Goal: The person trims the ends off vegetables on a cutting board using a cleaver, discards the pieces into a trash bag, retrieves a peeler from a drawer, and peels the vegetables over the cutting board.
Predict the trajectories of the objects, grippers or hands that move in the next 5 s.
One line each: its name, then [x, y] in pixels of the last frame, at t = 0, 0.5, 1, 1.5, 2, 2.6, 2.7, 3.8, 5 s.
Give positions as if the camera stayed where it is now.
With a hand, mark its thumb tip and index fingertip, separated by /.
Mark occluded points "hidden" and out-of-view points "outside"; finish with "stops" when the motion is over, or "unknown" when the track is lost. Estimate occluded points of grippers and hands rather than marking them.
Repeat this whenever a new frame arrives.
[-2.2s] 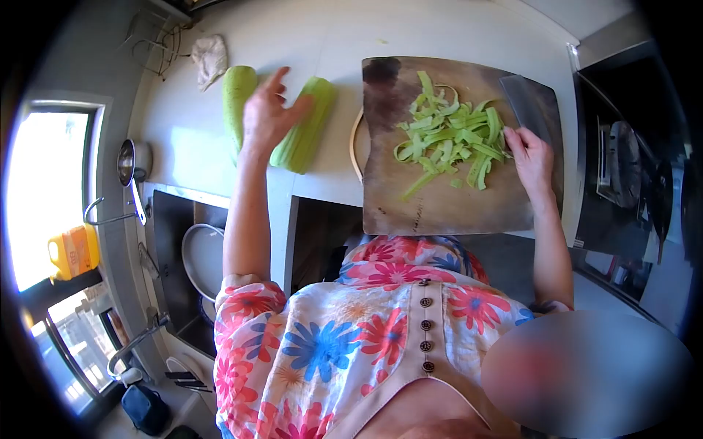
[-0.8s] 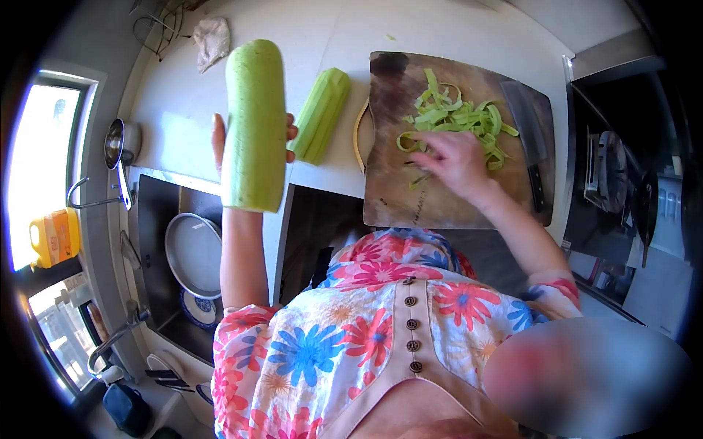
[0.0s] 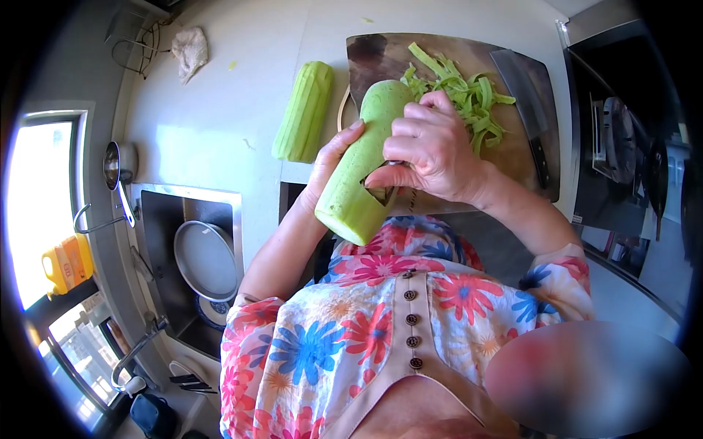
large pale green gourd half: [364, 162] [367, 187] [364, 150] [359, 164] [359, 145] [362, 160] [362, 158] [369, 156] [375, 160]
small metal peeler: [381, 189] [460, 72] [388, 179] [448, 64] [383, 182] [452, 64] [436, 98] [391, 185] [425, 102]
left hand: [347, 118]/[386, 125] [345, 153]/[390, 160] [334, 105]/[385, 112] [326, 130]/[387, 150] [330, 108]/[382, 105] [315, 125]/[388, 135] [321, 119]/[383, 128] [340, 114]/[385, 114] [347, 121]/[407, 129]
right hand: [371, 186]/[404, 160] [453, 70]/[475, 74] [378, 173]/[418, 152] [439, 65]/[458, 71] [375, 174]/[417, 154] [443, 64]/[463, 76] [426, 96]/[451, 102] [383, 174]/[424, 155] [413, 106]/[442, 101]

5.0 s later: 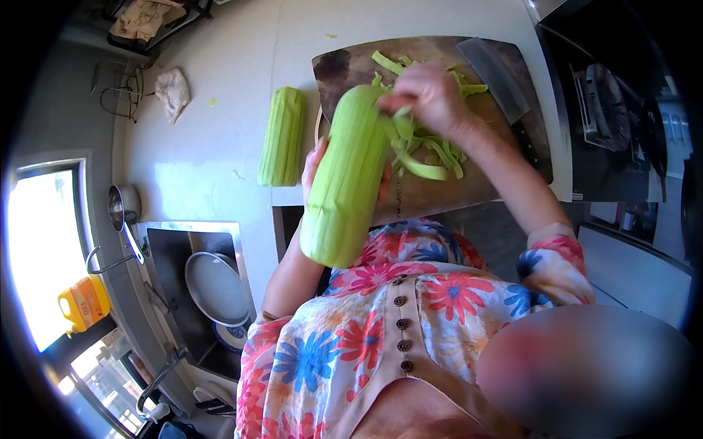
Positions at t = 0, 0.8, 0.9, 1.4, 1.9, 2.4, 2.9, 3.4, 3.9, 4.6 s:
large pale green gourd half: [346, 176] [346, 162] [348, 161] [350, 183] [354, 159] [350, 167] [354, 171] [355, 159] [357, 176] [353, 163]
small metal peeler: [389, 110] [386, 132] [373, 163] [424, 70] [373, 178] [417, 81] [401, 94] [379, 163] [431, 70] [388, 120]
left hand: [315, 142]/[373, 140] [314, 128]/[366, 129] [313, 126]/[361, 123] [296, 155]/[372, 152] [315, 122]/[358, 117] [309, 139]/[365, 137] [324, 145]/[372, 142] [319, 128]/[362, 128] [311, 161]/[374, 148] [316, 137]/[370, 126]
right hand: [377, 116]/[406, 105] [377, 136]/[406, 120] [364, 163]/[396, 140] [413, 70]/[440, 71] [365, 176]/[403, 149] [406, 79]/[440, 81] [394, 97]/[425, 94] [373, 164]/[408, 145] [421, 69]/[445, 72] [382, 123]/[418, 111]

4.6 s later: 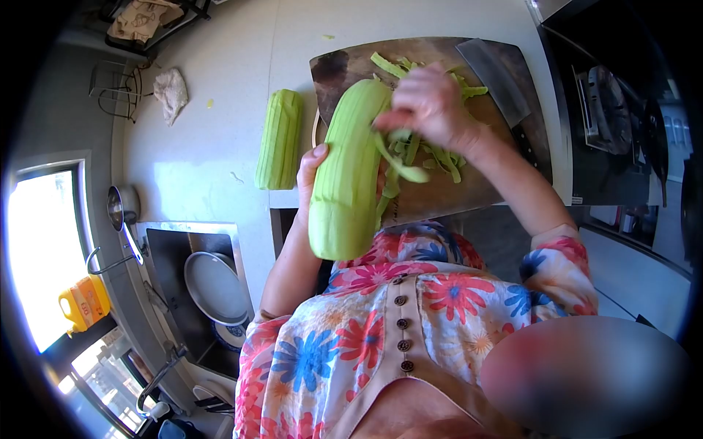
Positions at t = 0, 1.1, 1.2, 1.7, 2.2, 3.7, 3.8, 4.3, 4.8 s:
small metal peeler: [384, 125] [416, 76] [434, 65] [420, 107] [417, 105] [379, 185] [389, 135] [431, 98] [432, 100]
left hand: [312, 142]/[366, 131] [321, 154]/[373, 148] [315, 156]/[373, 148] [310, 134]/[366, 132] [305, 134]/[359, 128] [332, 136]/[370, 128] [333, 147]/[376, 141] [325, 139]/[370, 139] [319, 135]/[371, 132]
right hand: [378, 128]/[416, 116] [408, 82]/[439, 82] [425, 66]/[453, 71] [407, 126]/[426, 100] [408, 123]/[427, 100] [375, 179]/[406, 156] [383, 141]/[416, 125] [415, 102]/[441, 96] [418, 113]/[434, 98]

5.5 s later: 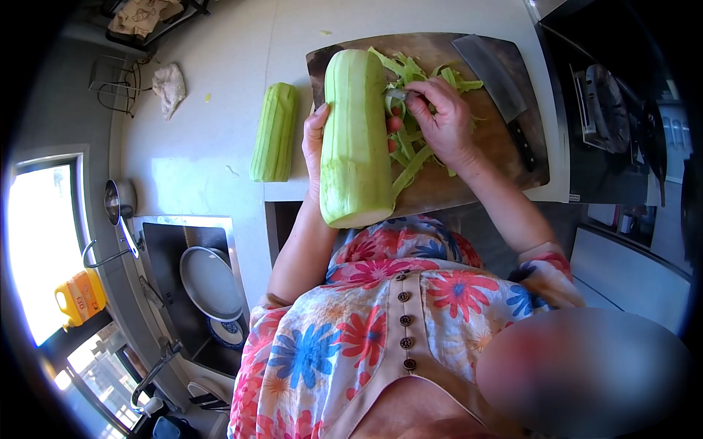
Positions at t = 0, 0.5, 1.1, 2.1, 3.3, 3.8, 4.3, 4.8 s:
large pale green gourd half: [356, 138] [362, 148] [356, 151] [361, 159] [356, 165] [354, 158] [343, 152] [349, 154]
small metal peeler: [409, 97] [424, 74] [426, 89] [386, 168] [412, 73] [443, 70] [445, 75] [380, 165]
left hand: [320, 104]/[380, 97] [326, 113]/[386, 107] [322, 118]/[385, 102] [340, 122]/[381, 116] [335, 132]/[389, 131] [327, 122]/[361, 124] [316, 117]/[363, 115] [332, 118]/[367, 107]
right hand: [405, 97]/[408, 88] [415, 88]/[407, 83] [409, 104]/[405, 100] [377, 168]/[409, 141] [405, 76]/[432, 72] [433, 78]/[454, 68] [429, 89]/[454, 73] [372, 167]/[404, 144]

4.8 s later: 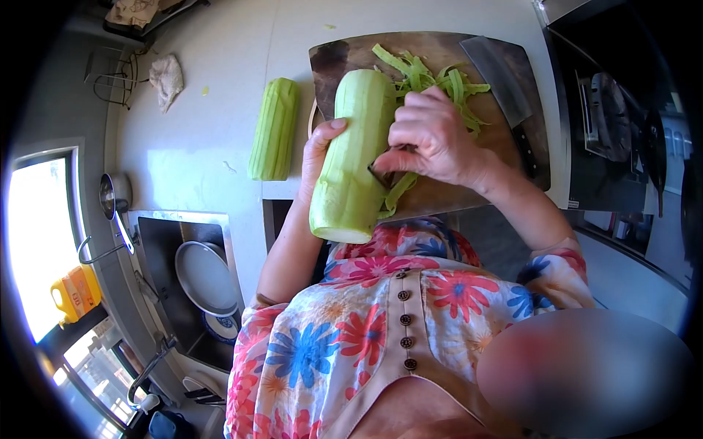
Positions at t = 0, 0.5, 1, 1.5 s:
large pale green gourd half: [351, 156] [356, 176] [347, 153] [340, 151]
small metal peeler: [384, 170] [436, 57] [440, 73] [433, 77]
left hand: [335, 119]/[371, 107] [335, 142]/[390, 138] [319, 114]/[358, 115] [314, 110]/[365, 108]
right hand: [376, 173]/[409, 149] [426, 59]/[454, 60] [429, 84]/[450, 70] [420, 92]/[446, 82]

